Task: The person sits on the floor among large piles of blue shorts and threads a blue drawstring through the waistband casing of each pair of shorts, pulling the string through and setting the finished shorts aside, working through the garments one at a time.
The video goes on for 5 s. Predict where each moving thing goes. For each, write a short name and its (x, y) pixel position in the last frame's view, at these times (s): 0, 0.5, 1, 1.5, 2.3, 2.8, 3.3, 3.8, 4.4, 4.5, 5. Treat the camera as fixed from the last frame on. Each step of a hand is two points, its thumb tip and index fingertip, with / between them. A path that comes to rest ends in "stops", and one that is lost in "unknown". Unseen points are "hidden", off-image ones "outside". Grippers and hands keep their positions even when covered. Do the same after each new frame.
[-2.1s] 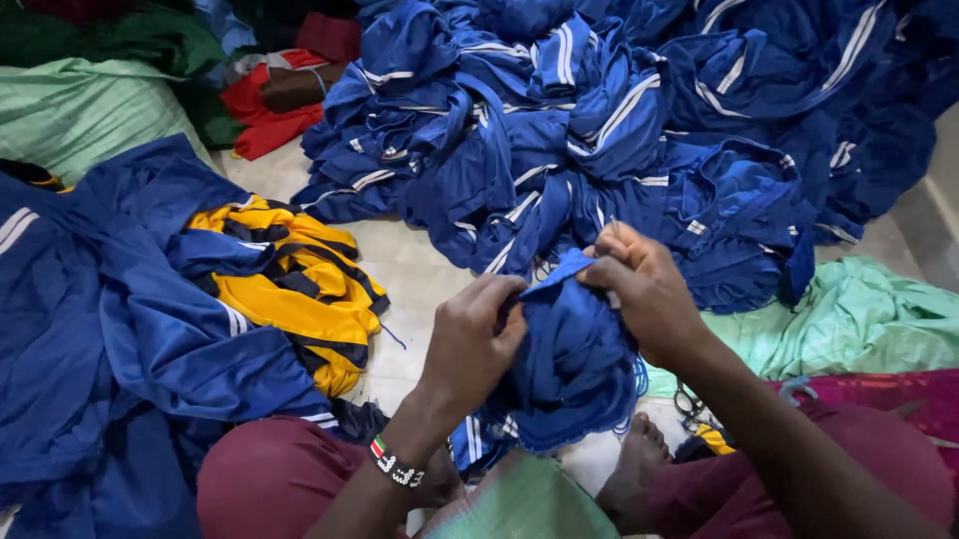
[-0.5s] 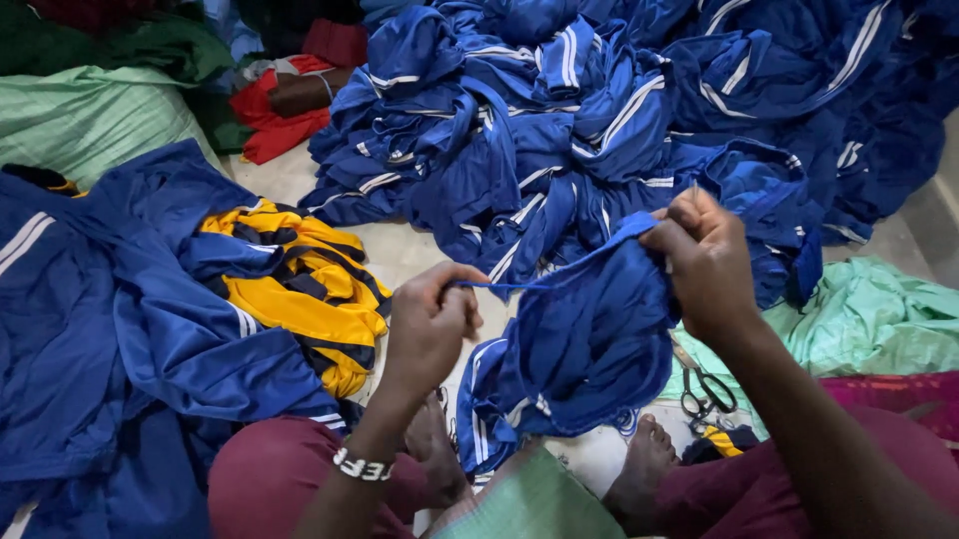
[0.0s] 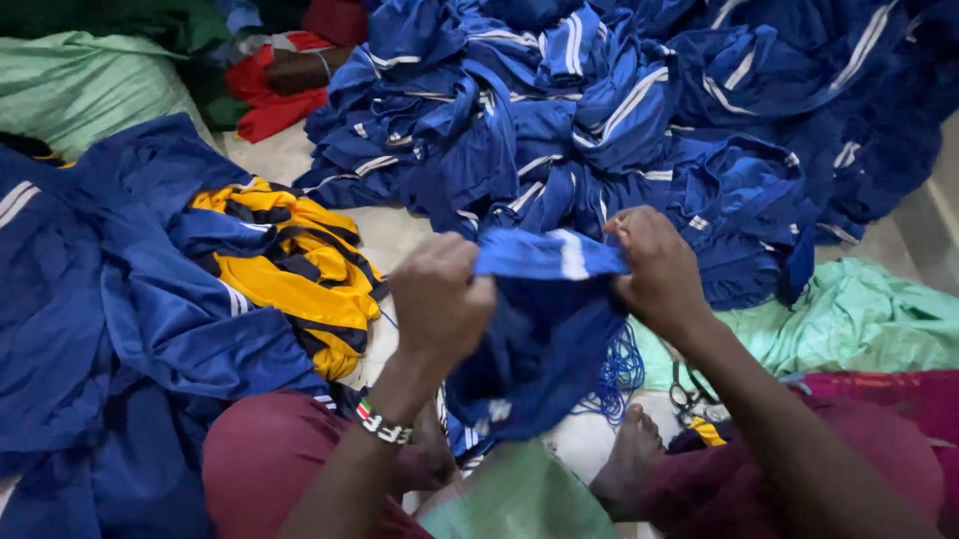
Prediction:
blue shorts with white stripes: (536, 329) (487, 335) (550, 350) (537, 340) (527, 336) stops
black-handled scissors: (689, 386) (689, 386) (689, 386) (674, 344) (657, 335) (651, 335) (542, 432) (513, 413) (510, 393) (552, 359) (716, 366)
left hand: (476, 274)/(475, 279) (359, 246)/(373, 256) (505, 277)/(518, 278) (514, 283)/(551, 316) (517, 314)/(528, 321) (475, 354)/(481, 355) (453, 366)/(468, 377) (464, 374)/(475, 384) (458, 374)/(465, 392) (461, 377)/(468, 395) (567, 419)/(561, 429)
right hand: (624, 236)/(617, 243) (662, 390)/(683, 399) (677, 448)/(676, 423) (666, 382)/(711, 370) (663, 379)/(683, 380) (662, 370)/(696, 374) (602, 417)/(594, 435) (514, 424)/(545, 421) (528, 429)/(552, 415) (563, 386)/(568, 392) (678, 358)/(702, 394)

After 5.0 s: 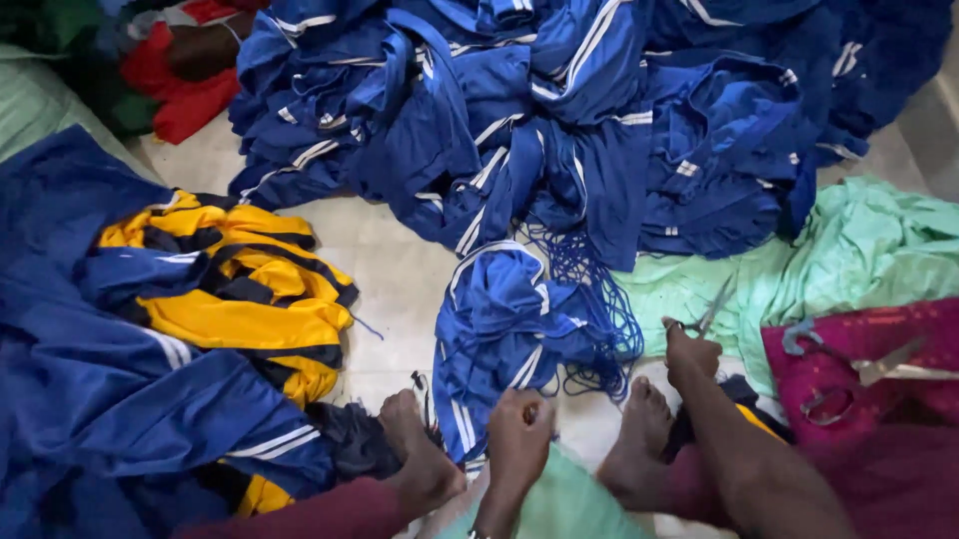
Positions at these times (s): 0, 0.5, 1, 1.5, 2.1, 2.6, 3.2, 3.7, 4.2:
black-handled scissors: (704, 319) (698, 308) (712, 341) stops
long metal threading needle: hidden hidden (568, 318) (590, 434) (582, 384) (571, 320) (565, 356) (495, 377) (519, 404)
blue drawstring cord: (596, 314) (596, 314) (596, 314) (596, 314) (591, 315) (579, 354) (566, 341) (562, 347) (565, 352)
left hand: (548, 403)/(544, 414) (567, 408)/(567, 404) (550, 279)/(558, 269) (436, 259)/(430, 261) (244, 284)/(245, 268) (384, 444)/(384, 381) (522, 405)/(523, 395) (495, 381)/(494, 357) (520, 393)/(524, 369)
right hand: (665, 313)/(694, 345) (648, 331)/(671, 340) (579, 317)/(594, 323) (606, 459)/(616, 440) (632, 401)/(606, 387) (558, 333)/(501, 342) (572, 309)/(562, 302) (540, 352)/(521, 343) (539, 364)/(531, 339)

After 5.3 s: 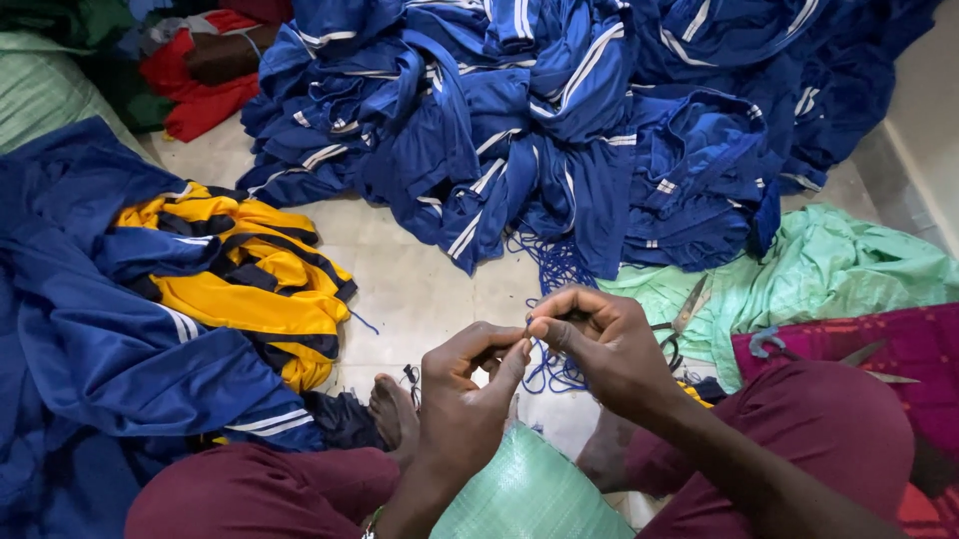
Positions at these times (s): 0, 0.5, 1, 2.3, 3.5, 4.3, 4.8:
blue shorts with white stripes: hidden hidden hidden (584, 154) (358, 81) (494, 325) (492, 345)
long metal threading needle: (526, 344) (519, 352) (515, 347) hidden (667, 133) (616, 148) (503, 220)
blue drawstring cord: (554, 314) (556, 299) (573, 312) (584, 349) stops
left hand: (526, 356)/(534, 343) (526, 358)/(517, 335) (523, 351)/(528, 338) (578, 199)/(590, 189) outside (355, 258)/(372, 276) (430, 288)/(441, 269)
right hand: (534, 335)/(532, 329) (526, 351)/(524, 342) (634, 259)/(622, 258) (581, 318)/(583, 315) (690, 138)/(683, 179) (588, 192)/(619, 211) (509, 314)/(549, 260)

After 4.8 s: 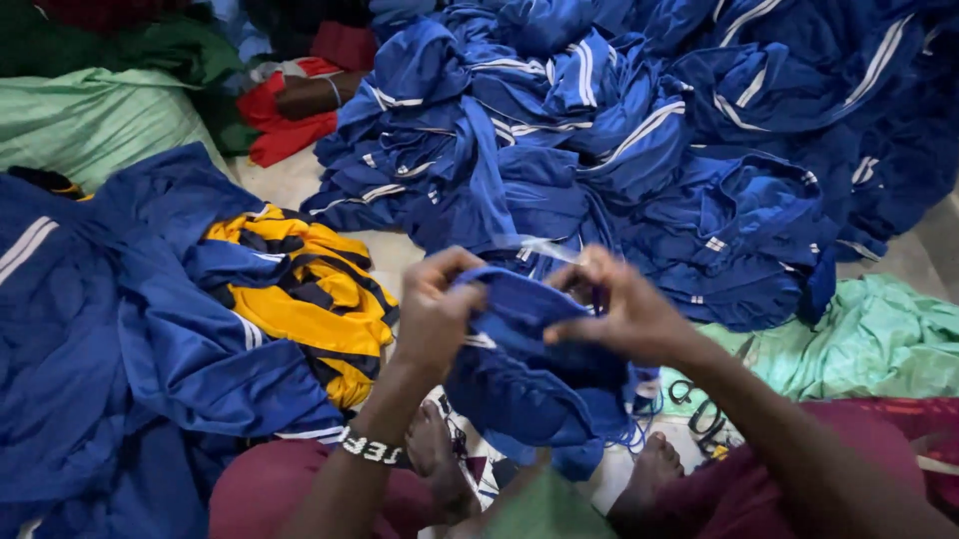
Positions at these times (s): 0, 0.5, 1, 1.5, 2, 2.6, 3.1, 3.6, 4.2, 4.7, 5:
blue shorts with white stripes: (532, 367) (508, 325) (574, 367) (519, 414) (521, 408) (526, 420) (528, 426) (543, 428) (557, 378) (561, 373) (579, 413)
long metal threading needle: (551, 252) (651, 194) (597, 209) (607, 287) (572, 320) (568, 343) (556, 360) hidden hidden hidden hidden
blue drawstring cord: (632, 419) (632, 419) (632, 419) (622, 357) (624, 365) (628, 375) (626, 402) (648, 409) stops
left hand: (480, 308)/(491, 292) (321, 291)/(313, 266) (544, 350)/(555, 278) (525, 372)/(535, 322) (538, 396)/(563, 321) (540, 408)/(569, 329) (541, 375)/(567, 344) (538, 371)/(530, 331) (519, 338)/(525, 333) (468, 347)/(505, 321) (555, 352)/(557, 345)
right hand: (550, 339)/(592, 292) (680, 281)/(696, 240) (634, 308)/(653, 258) (641, 261)/(657, 315) (615, 291)/(647, 343) (605, 312)/(649, 350) (563, 355)/(579, 353) (547, 367)/(528, 365) (586, 314)/(582, 303) (609, 295)/(602, 295) (543, 350)/(536, 303)

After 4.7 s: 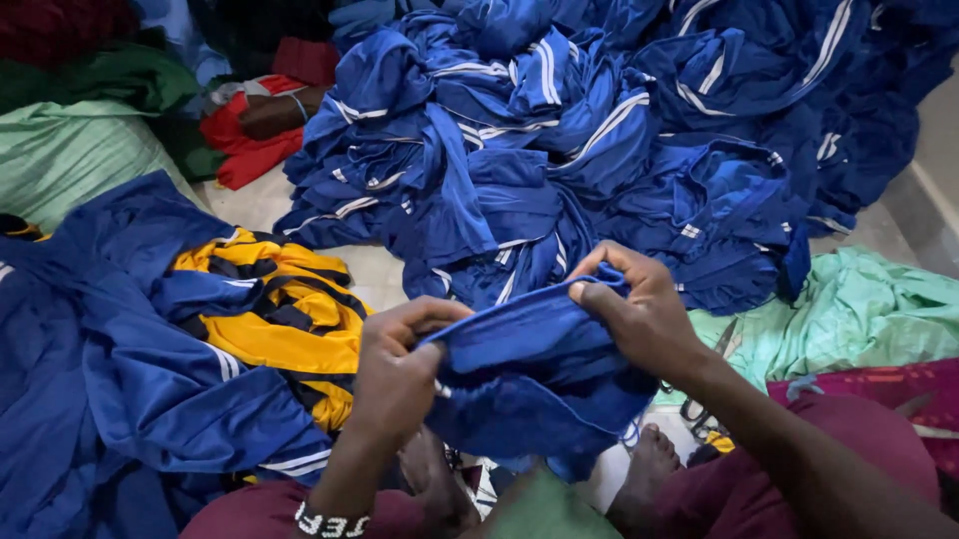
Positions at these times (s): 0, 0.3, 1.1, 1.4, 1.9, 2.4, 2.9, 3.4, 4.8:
blue shorts with white stripes: (536, 374) (555, 412) (545, 409) (562, 379) (553, 403) (534, 372) (533, 408) (532, 367) (542, 367)
left hand: (442, 356)/(477, 326) (528, 353)/(530, 347) (511, 364)/(519, 352) (515, 354)/(523, 337) (541, 346)/(527, 373) (501, 319)/(507, 328) (535, 334)/(536, 337) (463, 348)/(490, 320) (472, 354)/(505, 331)
right hand: (577, 292)/(571, 293) (515, 353)/(506, 306) (532, 351)/(524, 327) (555, 311)/(571, 314) (582, 288)/(546, 332) (560, 309)/(562, 267) (516, 333)/(522, 313) (581, 294)/(586, 295) (569, 300)/(576, 296)

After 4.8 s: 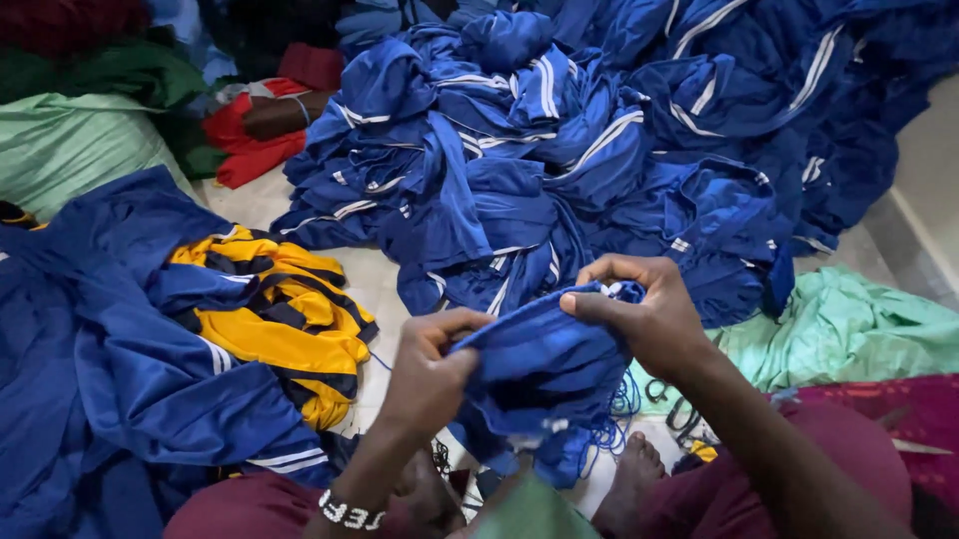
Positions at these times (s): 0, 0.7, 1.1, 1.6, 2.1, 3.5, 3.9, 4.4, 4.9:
blue shorts with white stripes: (542, 371) (549, 399) (554, 344) (550, 392) (547, 392) (541, 392) (552, 402) (548, 397) (546, 413)
left hand: (475, 356)/(507, 335) (550, 350)/(547, 370) (478, 333)/(486, 361) (500, 352)/(507, 341) (509, 357)/(514, 344) (476, 372)/(506, 344) (520, 366)/(522, 358) (517, 361)/(522, 354) (525, 366)/(538, 354)
right hand: (571, 306)/(577, 303) (588, 301)/(534, 326) (675, 239)/(681, 265) (559, 317)/(581, 317) (562, 340)/(547, 326) (554, 334)/(556, 325) (560, 332)/(571, 344) (546, 349)/(538, 323) (528, 338)/(550, 349)

